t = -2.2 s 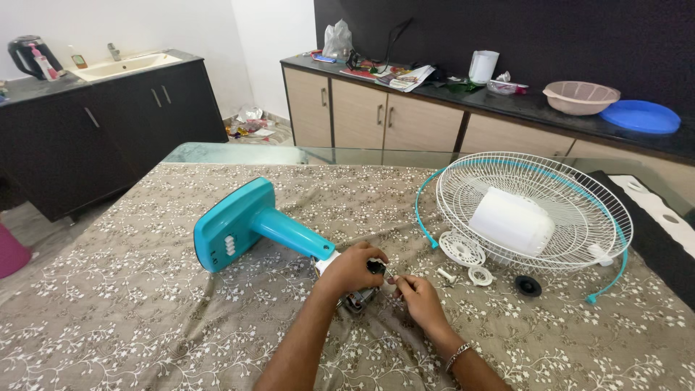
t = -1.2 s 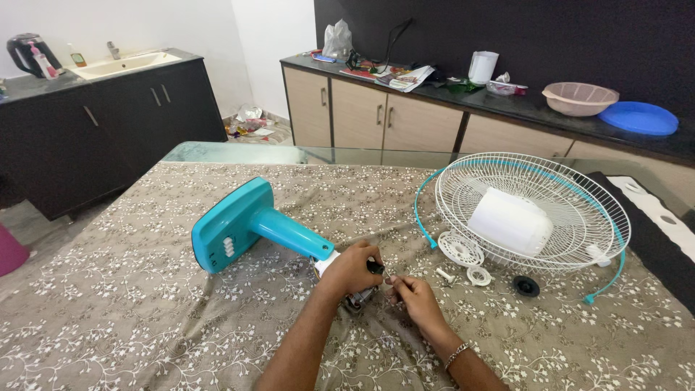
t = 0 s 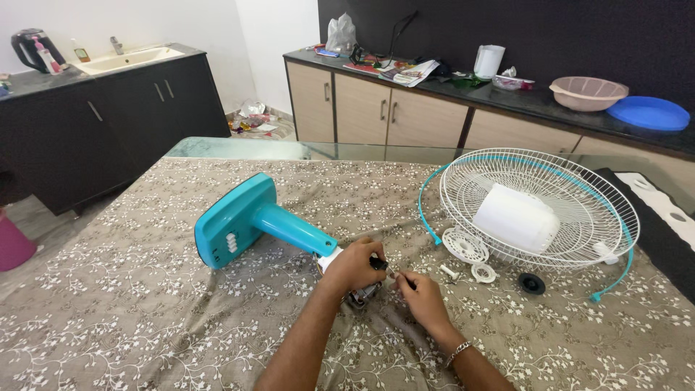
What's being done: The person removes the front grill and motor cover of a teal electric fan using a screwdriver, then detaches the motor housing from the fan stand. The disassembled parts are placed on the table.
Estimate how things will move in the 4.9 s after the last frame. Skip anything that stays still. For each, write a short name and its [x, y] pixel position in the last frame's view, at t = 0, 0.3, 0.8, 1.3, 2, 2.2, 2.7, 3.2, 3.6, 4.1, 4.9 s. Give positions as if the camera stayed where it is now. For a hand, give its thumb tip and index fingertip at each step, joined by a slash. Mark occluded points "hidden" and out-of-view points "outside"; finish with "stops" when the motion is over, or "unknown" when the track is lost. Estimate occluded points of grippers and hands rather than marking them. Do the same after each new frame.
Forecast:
small green-black screwdriver: [407, 281] [408, 279] [408, 281] [408, 280] [408, 281] [409, 282] [406, 280] [407, 281] [409, 282] [413, 260] [409, 232]
right hand: [397, 276]/[393, 279] [397, 278]/[397, 272] [398, 279]/[398, 274] [397, 277]/[399, 272] [399, 276]/[397, 277] [399, 278]/[395, 278] [395, 277]/[397, 274] [396, 276]/[397, 276] [397, 279]/[397, 270] [406, 264]/[401, 254] [397, 258]/[397, 255]

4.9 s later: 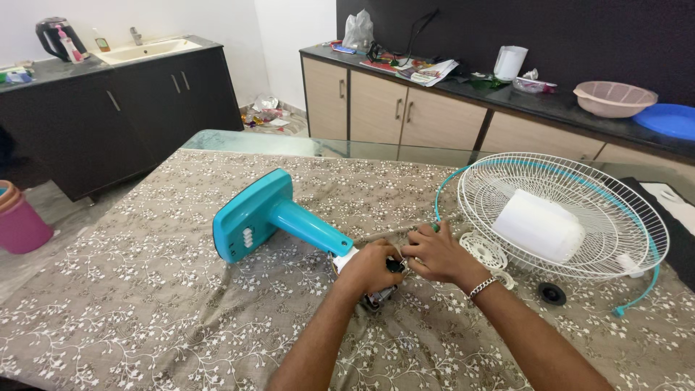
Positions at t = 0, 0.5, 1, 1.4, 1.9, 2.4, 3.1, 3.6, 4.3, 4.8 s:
small green-black screwdriver: [427, 235] [433, 238] [430, 236] [420, 229] [427, 255] [430, 294] [472, 294] [461, 286] [411, 288] [410, 284]
black gearbox cover: [394, 266] [393, 265] [394, 265] [393, 265] [393, 263] [395, 268] [396, 268] [396, 269] [403, 275] [405, 277]
left hand: [398, 279]/[396, 262] [400, 276]/[395, 251] [399, 279]/[394, 261] [398, 278]/[396, 263] [396, 277]/[394, 262] [399, 286]/[404, 263] [399, 286]/[407, 267] [398, 285]/[408, 269] [406, 252]/[404, 244] [403, 250]/[400, 242]
right hand: [413, 260]/[413, 257] [413, 259]/[414, 254] [411, 261]/[413, 256] [409, 258]/[410, 256] [414, 272]/[420, 253] [425, 300]/[422, 290] [461, 294]/[456, 287] [455, 289]/[451, 283] [402, 296]/[405, 261] [401, 287]/[404, 267]

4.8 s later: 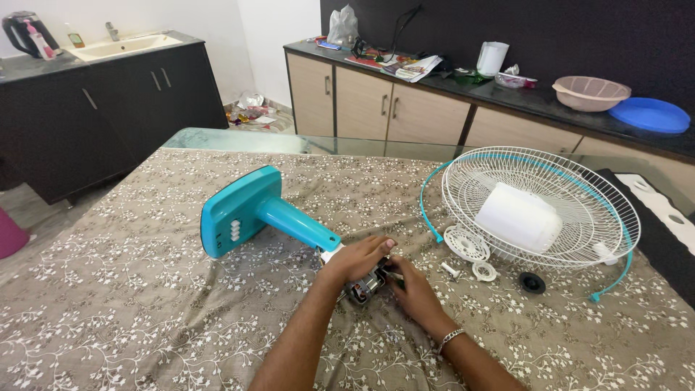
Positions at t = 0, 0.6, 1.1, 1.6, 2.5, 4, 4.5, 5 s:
small green-black screwdriver: [396, 277] [410, 272] [464, 261] [503, 273] [457, 278] [476, 269] [452, 279] [417, 263]
black gearbox cover: [391, 270] [398, 280] [444, 265] [484, 283] [475, 278] stops
white plastic gear shaft: hidden hidden [407, 284] [414, 290] [431, 269] [457, 285] stops
left hand: [388, 244]/[386, 236] [391, 246]/[387, 239] [399, 280]/[399, 256] [405, 282]/[403, 283] [428, 267]/[426, 263] [439, 286]/[438, 273] [333, 246]/[315, 241] [338, 240]/[327, 236]
right hand: [388, 280]/[390, 261] [403, 275]/[397, 266] [448, 263]/[443, 259] [487, 274]/[491, 273] [440, 278]/[439, 269] [462, 267]/[475, 260] [435, 275]/[440, 275] [400, 262]/[399, 257]

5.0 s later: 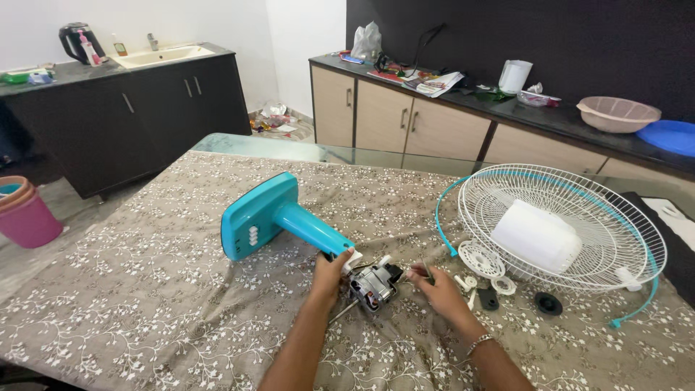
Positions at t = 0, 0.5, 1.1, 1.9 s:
teal fan stand: [283, 215] [277, 214] [277, 221] [265, 210]
small green-black screwdriver: [428, 276] [414, 279] [414, 284] [419, 259]
left hand: [350, 249]/[339, 245] [344, 248]/[336, 243] [345, 249]/[335, 248] [334, 235]/[321, 226]
right hand: [411, 274]/[410, 269] [398, 275]/[397, 265] [401, 279]/[402, 268] [399, 260]/[396, 253]

